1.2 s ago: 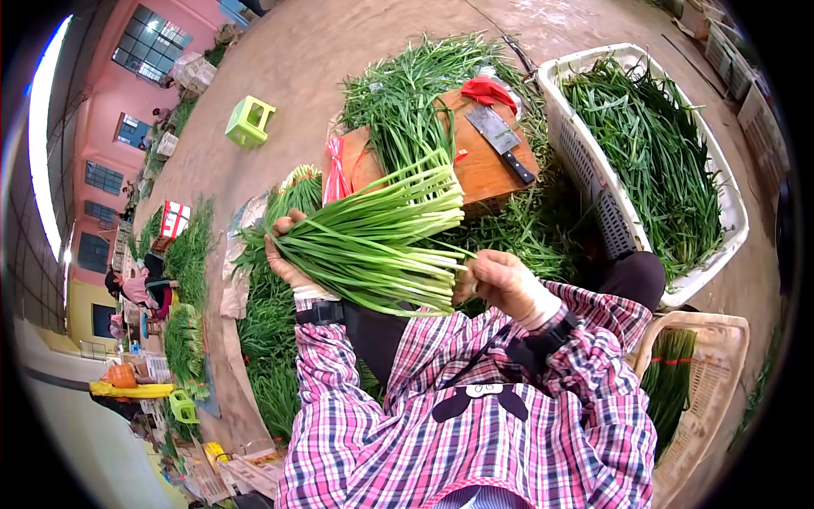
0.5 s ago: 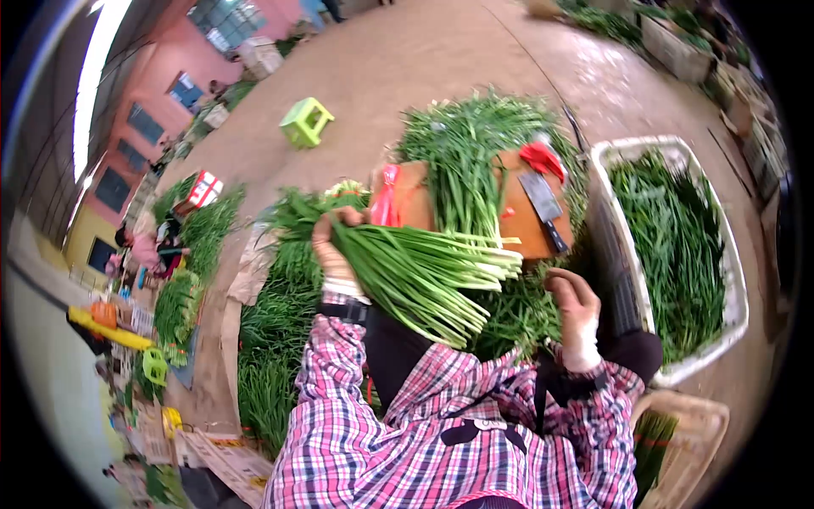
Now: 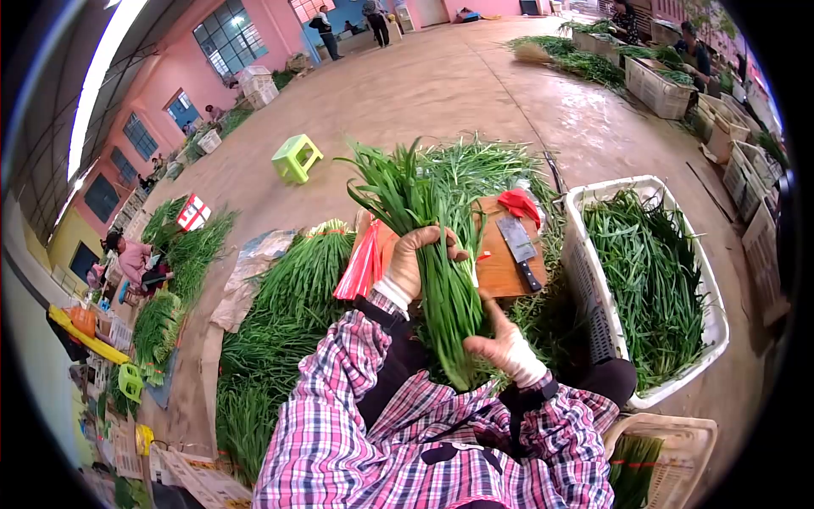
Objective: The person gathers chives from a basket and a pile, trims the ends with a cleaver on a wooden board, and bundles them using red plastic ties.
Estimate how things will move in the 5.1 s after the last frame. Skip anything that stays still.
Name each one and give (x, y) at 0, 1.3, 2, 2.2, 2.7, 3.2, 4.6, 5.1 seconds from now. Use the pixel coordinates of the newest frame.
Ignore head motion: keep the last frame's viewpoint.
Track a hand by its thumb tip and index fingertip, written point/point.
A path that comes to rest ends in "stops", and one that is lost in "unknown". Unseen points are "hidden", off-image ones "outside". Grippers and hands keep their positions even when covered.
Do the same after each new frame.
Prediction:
bunch of green chives: (439, 261) (501, 238) (439, 239) (442, 241) (446, 244) (447, 246) (445, 249) (435, 245)
red plastic tie: (483, 255) (483, 255) (483, 255) (483, 255) (483, 255) (483, 255) (400, 255) (396, 241)
left hand: (435, 227)/(448, 235) (440, 283)/(449, 267) (437, 253)/(423, 251) (440, 256)/(426, 254) (443, 253)/(426, 254) (429, 257)/(419, 255) (408, 268)/(413, 272) (407, 259)/(410, 264)
right hand: (464, 344)/(485, 291) (480, 232)/(471, 238) (423, 217)/(443, 211) (429, 212)/(445, 205) (453, 268)/(461, 254) (436, 325)/(436, 320) (489, 257)/(485, 253) (443, 253)/(441, 253)

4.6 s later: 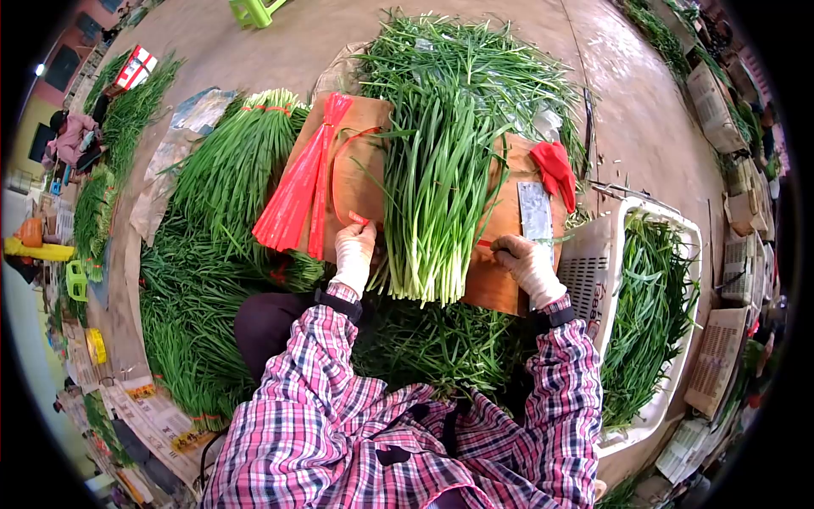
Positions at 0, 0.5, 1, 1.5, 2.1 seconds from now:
red plastic tie: (362, 221) (365, 217) (376, 218) (375, 225) (378, 232)
right hand: (499, 258)/(495, 249) (437, 253)/(433, 250) (424, 259)/(426, 249) (447, 224)/(456, 206) (470, 135)/(478, 137)

